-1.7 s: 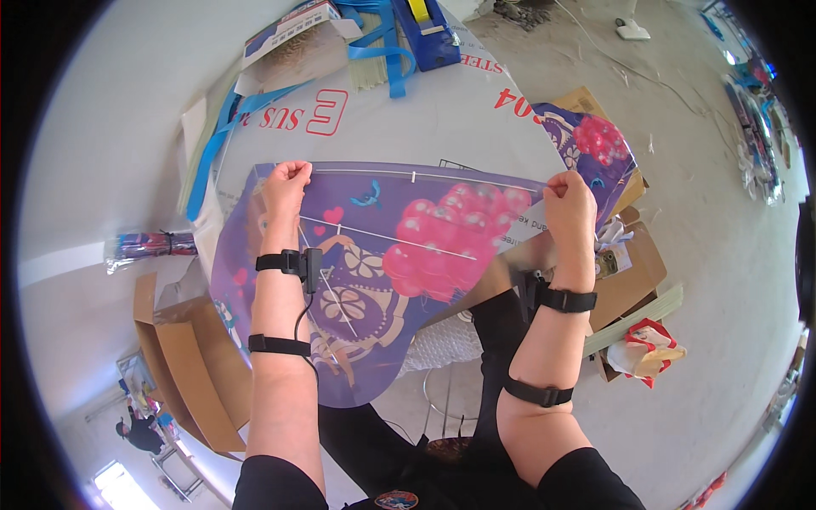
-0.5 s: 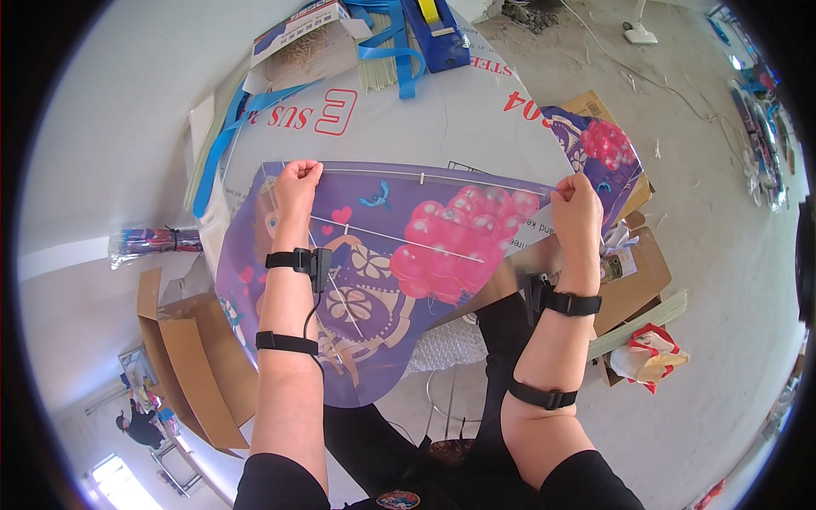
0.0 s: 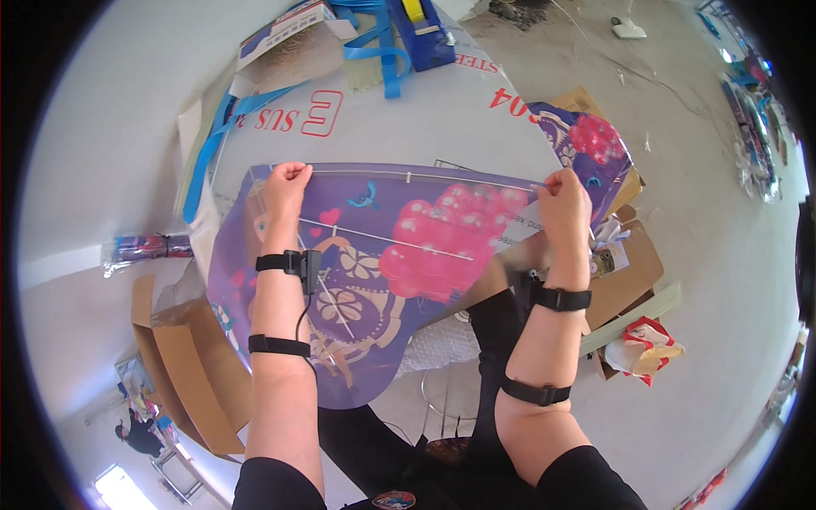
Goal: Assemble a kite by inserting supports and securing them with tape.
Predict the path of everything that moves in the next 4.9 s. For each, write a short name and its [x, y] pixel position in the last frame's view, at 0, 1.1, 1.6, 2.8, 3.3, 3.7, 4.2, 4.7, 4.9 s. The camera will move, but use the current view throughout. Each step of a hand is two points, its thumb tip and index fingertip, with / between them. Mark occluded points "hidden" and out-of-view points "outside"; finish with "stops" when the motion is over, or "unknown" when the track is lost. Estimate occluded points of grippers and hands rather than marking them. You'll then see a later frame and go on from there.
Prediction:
long clear tape strip: [423, 172] [423, 172] [425, 171] [411, 172] [401, 171] [411, 170] [421, 167] [393, 169] [385, 169]
left hand: [307, 167]/[300, 167] [313, 168]/[301, 168] [312, 167]/[294, 167] [398, 256]/[369, 234] [399, 256]/[371, 234] [399, 257]/[369, 235] [387, 268]/[365, 243] [388, 281]/[367, 254] [388, 283]/[367, 256]
right hand: [541, 193]/[551, 186] [532, 192]/[553, 188] [535, 191]/[556, 188] [466, 191]/[446, 174] [452, 189]/[426, 174] [510, 195]/[488, 182] [571, 197]/[558, 182] [442, 185]/[426, 169] [441, 185]/[423, 170]

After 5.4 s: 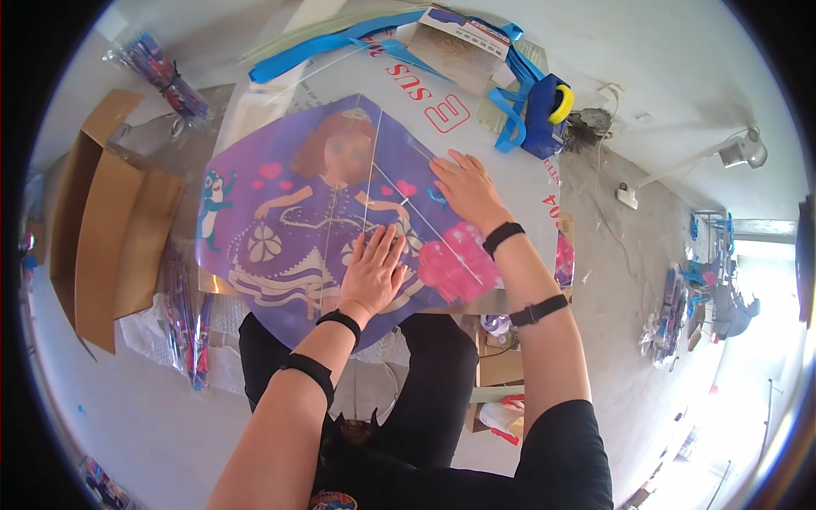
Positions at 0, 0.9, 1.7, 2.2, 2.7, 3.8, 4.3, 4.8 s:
long clear tape strip: [431, 156] [483, 196] stops
short clear tape piece: hidden hidden [552, 143] [498, 214] [491, 210] [484, 208] stops
right hand: [441, 184]/[435, 166] [563, 136]/[561, 136] [546, 154]/[547, 155] [503, 210]/[501, 208] [490, 210]/[495, 207] [491, 211]/[497, 211] [482, 206]/[492, 224] [486, 202]/[490, 215]

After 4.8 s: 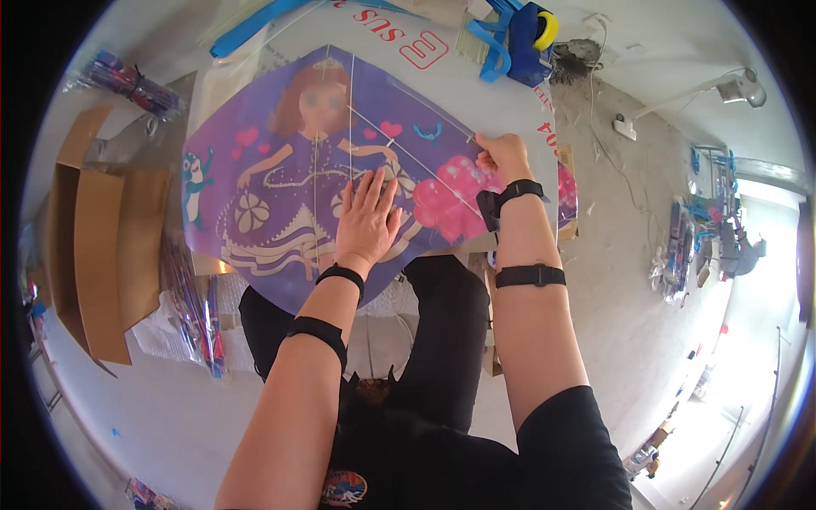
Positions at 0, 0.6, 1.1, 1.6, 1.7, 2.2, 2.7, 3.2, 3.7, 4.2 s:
short clear tape piece: hidden hidden hidden [538, 70] [551, 86] [481, 124] [471, 135] stops
right hand: [476, 135]/[483, 148] [509, 114]/[512, 124] [542, 59]/[541, 63] [534, 72]/[536, 75] [546, 99]/[548, 100] [480, 132]/[477, 130] [465, 134]/[473, 132] stops

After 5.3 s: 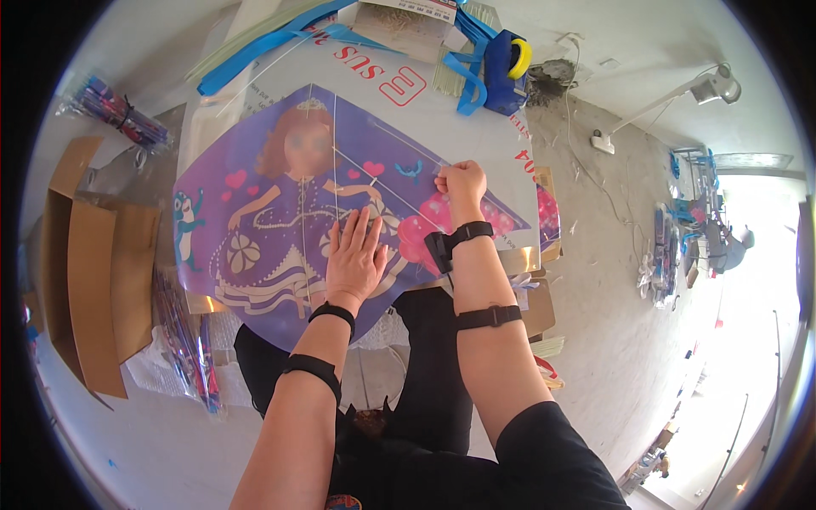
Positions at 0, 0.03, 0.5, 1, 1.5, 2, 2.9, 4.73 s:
purple princess kite sheet: [324, 212] [324, 212] [324, 212] [324, 212] [324, 212] [324, 212] [324, 212] [335, 225]
right hand: [446, 171]/[451, 171] [446, 170]/[452, 171] [442, 167]/[442, 173] [437, 162]/[442, 174] [447, 179]/[445, 167] [441, 174]/[444, 171] [443, 190]/[438, 172] [489, 209]/[495, 208]

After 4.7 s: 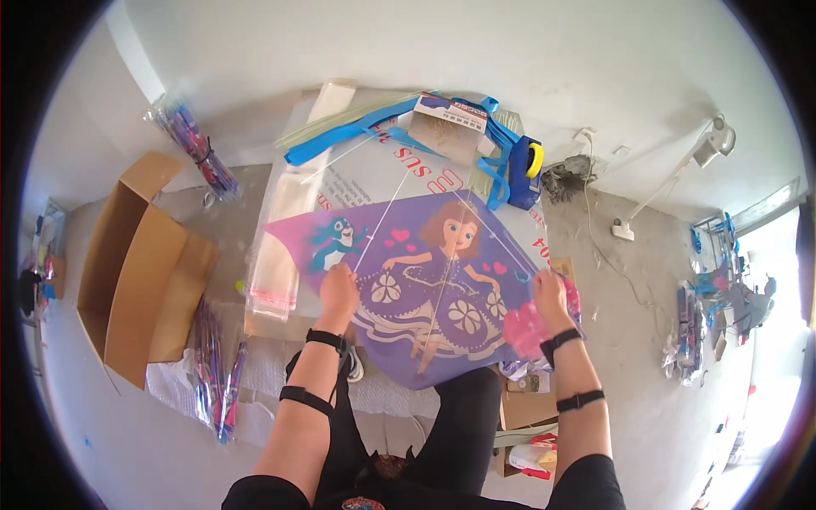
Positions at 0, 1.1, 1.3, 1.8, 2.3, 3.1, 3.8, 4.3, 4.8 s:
purple princess kite sheet: [427, 283] [440, 285] [442, 291] [407, 274] [420, 278] [428, 276] [437, 279] [442, 314] [447, 315]
thin white support rod: [375, 233] [369, 223] [369, 223] [369, 223] [369, 223] [369, 223] [369, 223] [401, 220] [405, 227]
left hand: [362, 276]/[356, 276] [399, 306]/[392, 280] [402, 304]/[396, 277] [363, 311]/[356, 288] [386, 320]/[376, 296] [375, 293]/[381, 297] [443, 380]/[461, 355] [390, 281]/[385, 269] [376, 262]/[371, 262]
right hand: [536, 284]/[540, 283] [579, 319]/[580, 314] [551, 309]/[555, 302] [439, 284]/[442, 265] [462, 303]/[490, 296] [475, 273]/[483, 247] [508, 290]/[497, 277] [517, 339]/[504, 326] [539, 319]/[525, 302]

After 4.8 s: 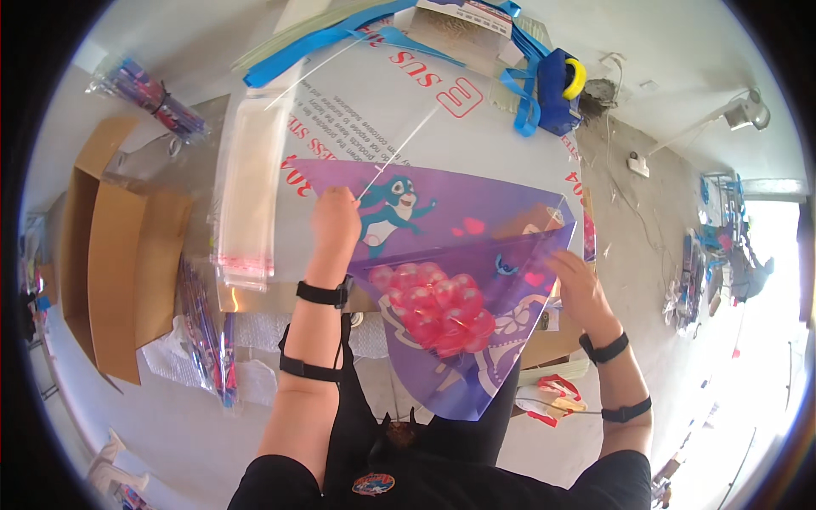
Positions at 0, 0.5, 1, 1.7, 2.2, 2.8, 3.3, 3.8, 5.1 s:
thin white support rod: [393, 158] [430, 182] [413, 173] stops
left hand: [357, 202]/[350, 203] [374, 191]/[378, 188] [363, 178]/[368, 174] [393, 187]/[394, 173] [401, 189]/[402, 176] [408, 187]/[408, 177] stops
right hand: [563, 282]/[549, 260] [500, 196]/[499, 174] [495, 191]/[499, 180] [499, 188]/[503, 184] [501, 190]/[503, 186] [503, 187]/[503, 186] [500, 194]/[502, 189] stops

